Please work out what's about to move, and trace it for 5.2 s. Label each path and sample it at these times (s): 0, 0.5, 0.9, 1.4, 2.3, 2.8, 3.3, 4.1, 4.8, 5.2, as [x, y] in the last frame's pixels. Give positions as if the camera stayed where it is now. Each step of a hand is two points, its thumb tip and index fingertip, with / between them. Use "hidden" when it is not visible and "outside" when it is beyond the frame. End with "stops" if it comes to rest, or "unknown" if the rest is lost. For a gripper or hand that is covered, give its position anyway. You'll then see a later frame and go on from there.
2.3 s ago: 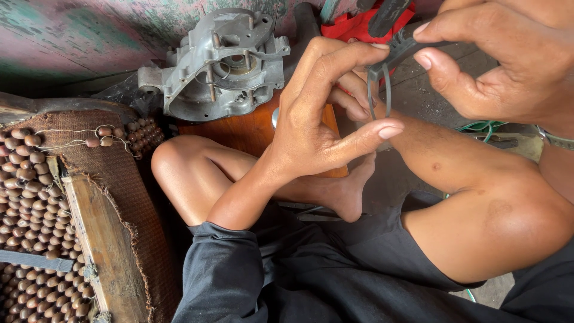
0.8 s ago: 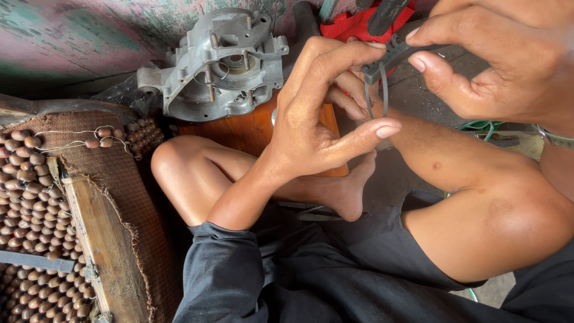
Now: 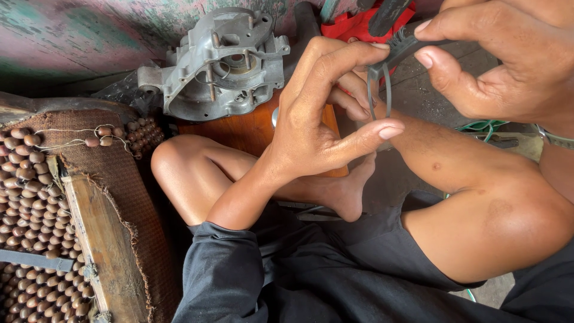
thin metal ring: [379, 90] [377, 91] [379, 91] [378, 90] [376, 89] [372, 87] [371, 88] [365, 73] [356, 71] [362, 78]
small black wire brush: [409, 43] [404, 47] [407, 44] [405, 45] [403, 45] [399, 45] [393, 46] [383, 44] [379, 32] [383, 31]
left hand: [396, 123]/[378, 52] [395, 123]/[378, 52] [397, 123]/[378, 53] [397, 122]/[378, 52] [395, 121]/[376, 52] [393, 121]/[370, 48] [393, 120]/[370, 48] [379, 103]/[363, 43] [373, 104]/[354, 35] [376, 108]/[358, 34]
right hand: [422, 45]/[428, 30] [418, 47]/[425, 34] [421, 45]/[428, 31] [417, 46]/[424, 32] [415, 49]/[423, 33] [413, 50]/[419, 34] [411, 48]/[416, 30] [404, 45]/[396, 27] [400, 40]/[401, 19] [399, 34]/[400, 15]

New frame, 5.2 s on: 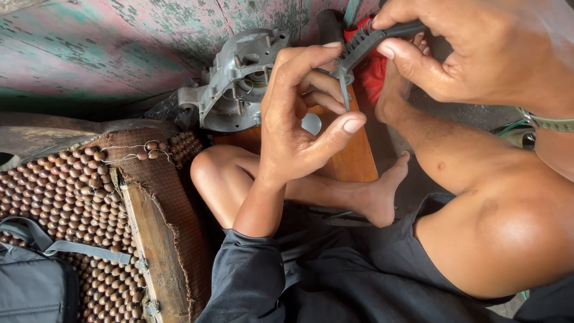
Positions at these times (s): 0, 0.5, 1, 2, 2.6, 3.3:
left hand: [363, 114]/[334, 49] [367, 119]/[334, 53] [371, 120]/[342, 57] [372, 118]/[341, 56] [370, 119]/[338, 58] [369, 120]/[337, 62]
right hand: [390, 39]/[386, 22] [395, 40]/[389, 25] [390, 50]/[386, 30] [389, 50]/[388, 30] [389, 52]/[387, 31] [386, 53]/[388, 37]

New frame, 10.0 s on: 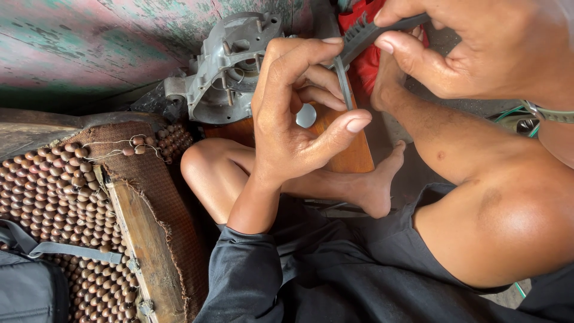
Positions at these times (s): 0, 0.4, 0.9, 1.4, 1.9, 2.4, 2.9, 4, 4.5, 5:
small black wire brush: [373, 31] [378, 29] [375, 32] [381, 29] [379, 28] [375, 37] [378, 29] [377, 36] [372, 40] [367, 46]
left hand: [369, 112]/[334, 46] [371, 112]/[336, 46] [372, 112]/[336, 46] [373, 113]/[338, 47] [374, 113]/[340, 48] [374, 112]/[339, 46] [375, 114]/[338, 46] [384, 119]/[334, 46] [383, 120]/[332, 36] [389, 126]/[335, 35]
right hand: [389, 32]/[393, 17] [391, 28]/[397, 14] [388, 33]/[392, 17] [396, 31]/[399, 16] [394, 30]/[399, 14] [390, 37]/[393, 21] [391, 28]/[398, 14] [392, 37]/[395, 21] [389, 40]/[389, 25] [388, 41]/[387, 28]

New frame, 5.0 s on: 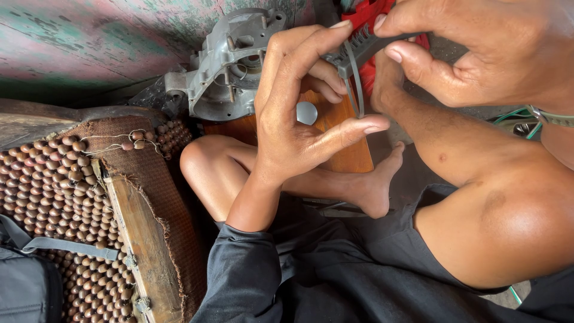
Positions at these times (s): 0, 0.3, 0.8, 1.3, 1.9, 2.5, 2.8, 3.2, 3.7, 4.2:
small black wire brush: [371, 45] [368, 49] [369, 50] [366, 47] [364, 55] [365, 51] stops
right hand: [392, 41]/[392, 28] [390, 45]/[386, 36] [390, 45]/[386, 38] [390, 45]/[384, 35] [387, 50]/[382, 41] [387, 46]/[386, 38] stops

